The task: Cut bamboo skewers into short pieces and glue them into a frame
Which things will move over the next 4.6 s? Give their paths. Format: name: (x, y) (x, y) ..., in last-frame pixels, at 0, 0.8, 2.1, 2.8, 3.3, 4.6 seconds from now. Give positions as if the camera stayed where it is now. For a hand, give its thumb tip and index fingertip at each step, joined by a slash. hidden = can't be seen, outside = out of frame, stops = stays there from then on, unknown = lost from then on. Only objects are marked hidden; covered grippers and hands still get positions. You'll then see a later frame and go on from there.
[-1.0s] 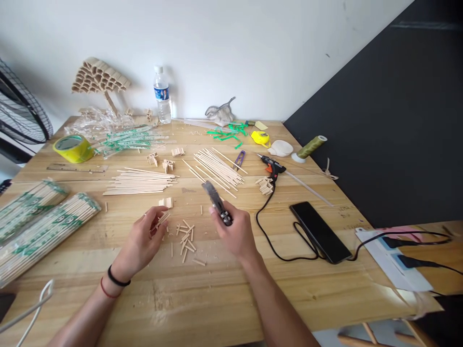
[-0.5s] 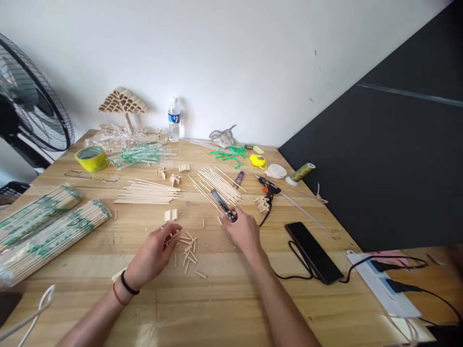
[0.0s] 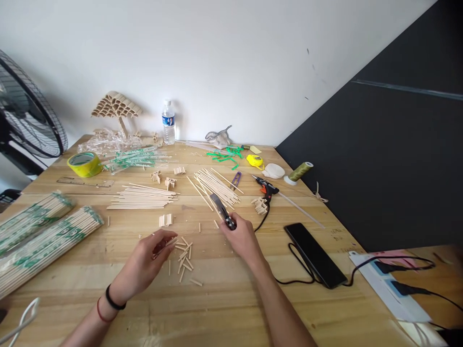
grey and black ratchet cutter: (224, 212) (237, 216) (256, 211) (199, 245) (194, 254) (189, 245)
bamboo measuring stick with short pieces glued at both ends: (156, 254) (151, 245) (166, 255) (154, 252) (167, 255) (167, 256)
single bamboo skewer: (205, 200) (193, 234) (213, 229) (198, 214) (217, 229) (212, 214)
left hand: (176, 244)/(178, 241) (163, 231)/(166, 227) (177, 248)/(188, 242) (161, 249)/(165, 239) (170, 259)/(174, 254) (174, 251)/(170, 246)
right hand: (221, 220)/(223, 224) (219, 225)/(219, 229) (233, 214)/(234, 214) (213, 246)/(200, 231) (203, 255)/(192, 236) (199, 253)/(198, 250)

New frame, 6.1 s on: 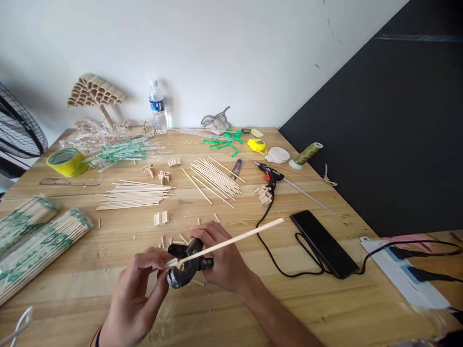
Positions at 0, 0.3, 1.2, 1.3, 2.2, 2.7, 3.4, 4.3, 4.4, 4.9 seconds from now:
grey and black ratchet cutter: (189, 263) (188, 263) (190, 244) (189, 246) (191, 261) (197, 251) (206, 235) (221, 217) (223, 217) (223, 221)
bamboo measuring stick with short pieces glued at both ends: (152, 272) (152, 272) (130, 258) (123, 259) (123, 259) (123, 259) (123, 259) (137, 255) (143, 261) (161, 265)
single bamboo skewer: (231, 241) (232, 242) (208, 207) (200, 211) (192, 208) (218, 212) (208, 221) (201, 232) stops
left hand: (163, 271)/(162, 271) (164, 273)/(163, 273) (154, 237)/(151, 231) (154, 231)/(152, 227) (181, 245)/(190, 252) (192, 233)/(194, 248) (180, 247)/(189, 256) (167, 238)/(162, 241) (175, 242)/(170, 245) (185, 250)/(187, 247)
right hand: (199, 254)/(189, 242) (199, 255)/(187, 240) (201, 253)/(199, 248) (201, 255)/(200, 252) (188, 266)/(186, 260) (191, 255)/(195, 255) (197, 243)/(199, 248) (204, 228)/(205, 228) (204, 229)/(205, 228) (200, 231)/(201, 235)

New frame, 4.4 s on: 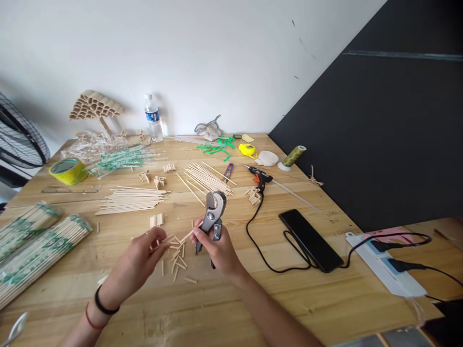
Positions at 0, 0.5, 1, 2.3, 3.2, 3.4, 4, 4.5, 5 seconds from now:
grey and black ratchet cutter: (212, 217) (212, 220) (213, 227) (182, 250) (183, 245) (178, 249) (177, 269) (175, 272) (174, 266)
bamboo measuring stick with short pieces glued at both ends: (138, 258) (154, 261) (154, 263) (149, 260) (131, 241) (126, 248) (119, 256) stops
single bamboo skewer: (192, 231) (193, 231) (200, 228) (204, 226) (190, 220) (184, 223) (173, 225) (173, 229) (168, 223)
left hand: (168, 242)/(164, 246) (178, 249)/(180, 246) (176, 249)/(178, 249) (165, 254)/(171, 250) (146, 224)/(144, 225) (140, 227)/(143, 223) (165, 256)/(171, 259) (161, 261)/(168, 265) (161, 252)/(166, 259)
right hand: (194, 228)/(196, 228) (191, 231)/(192, 235) (190, 236)/(190, 239) (194, 247)/(183, 232) (191, 252)/(191, 248) (191, 258)/(190, 253) (178, 274)/(176, 266) (174, 275)/(176, 273) (180, 272)/(180, 268)

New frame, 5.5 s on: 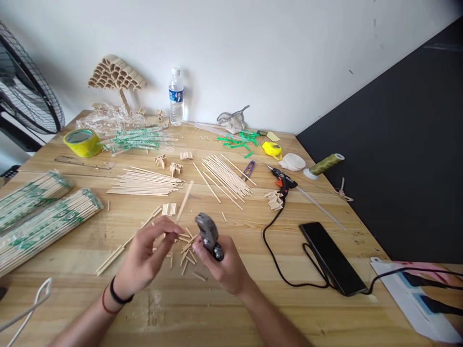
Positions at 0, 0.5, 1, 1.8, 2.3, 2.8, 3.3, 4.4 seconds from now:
grey and black ratchet cutter: (209, 236) (232, 221) (230, 223) (236, 223) (234, 229) (205, 235) (195, 249) (194, 242)
bamboo measuring stick with short pieces glued at both ends: (129, 240) (129, 240) (122, 232) (169, 259) (170, 262) (147, 247) (161, 258) (157, 257)
single bamboo skewer: (184, 203) (209, 234) (206, 237) (207, 233) (209, 234) (193, 210) (216, 236) (209, 223)
left hand: (174, 233)/(183, 236) (174, 229)/(180, 224) (155, 210)/(153, 210) (196, 251)/(195, 255) (197, 249)/(198, 254) (170, 233)/(175, 229) (178, 248)/(187, 249) (178, 244)/(184, 247)
right hand: (194, 244)/(198, 257) (211, 225)/(207, 233) (209, 229)/(209, 233) (210, 228)/(212, 230) (207, 234)/(206, 234) (216, 239)/(205, 223) (201, 246)/(195, 230) (201, 247)/(201, 246)

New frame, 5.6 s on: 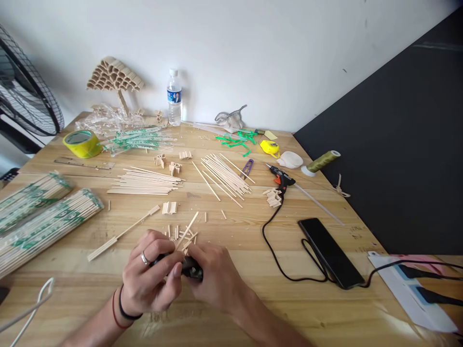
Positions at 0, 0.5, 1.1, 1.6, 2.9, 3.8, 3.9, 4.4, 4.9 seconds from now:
grey and black ratchet cutter: (187, 266) (187, 265) (178, 261) (175, 273) (183, 265) (180, 264) (180, 261) (184, 262) (183, 256)
single bamboo skewer: (187, 231) (187, 229) (188, 231) (184, 233) (177, 225) (188, 224) (190, 223) (187, 222) (195, 235)
left hand: (175, 261)/(188, 262) (176, 256)/(189, 256) (188, 269)/(194, 242) (175, 296)/(160, 293) (172, 255)/(151, 272) (177, 254)/(176, 270) (182, 253)/(185, 258) (181, 247)/(187, 254) (178, 237)/(179, 252)
right hand: (187, 271)/(187, 266) (184, 269)/(186, 267) (185, 270)/(182, 261) (181, 282)/(189, 280) (180, 266)/(182, 263) (184, 269)/(184, 262) (185, 267)/(186, 259) (184, 267)/(182, 258) (186, 262)/(188, 258)

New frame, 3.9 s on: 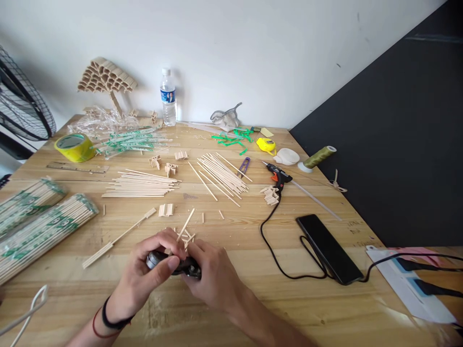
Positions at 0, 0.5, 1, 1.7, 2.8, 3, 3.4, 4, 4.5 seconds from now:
grey and black ratchet cutter: (176, 265) (181, 265) (180, 259) (179, 259) (229, 216) (225, 219) (225, 220) (222, 220) (231, 215)
bamboo measuring stick with short pieces glued at both ends: (121, 237) (121, 237) (121, 237) (121, 237) (121, 237) (137, 225) (140, 227) (145, 244) (161, 255)
single bamboo skewer: (185, 226) (182, 225) (190, 238) (190, 238) (203, 233) (200, 238) (200, 237) (197, 236) (206, 229)
left hand: (177, 257)/(181, 262) (177, 251)/(183, 258) (173, 241)/(175, 256) (163, 236)/(166, 255) (136, 208)/(132, 215) (140, 212)/(130, 216) (142, 223)/(143, 225) (168, 233)/(176, 221) (179, 242)/(191, 239)
right hand: (183, 269)/(183, 262) (182, 270)/(180, 260) (184, 265)/(186, 260) (186, 266)/(187, 261) (208, 221)/(205, 233) (205, 224)/(202, 235) (204, 225)/(203, 239) (201, 226)/(200, 235) (207, 221)/(205, 228)

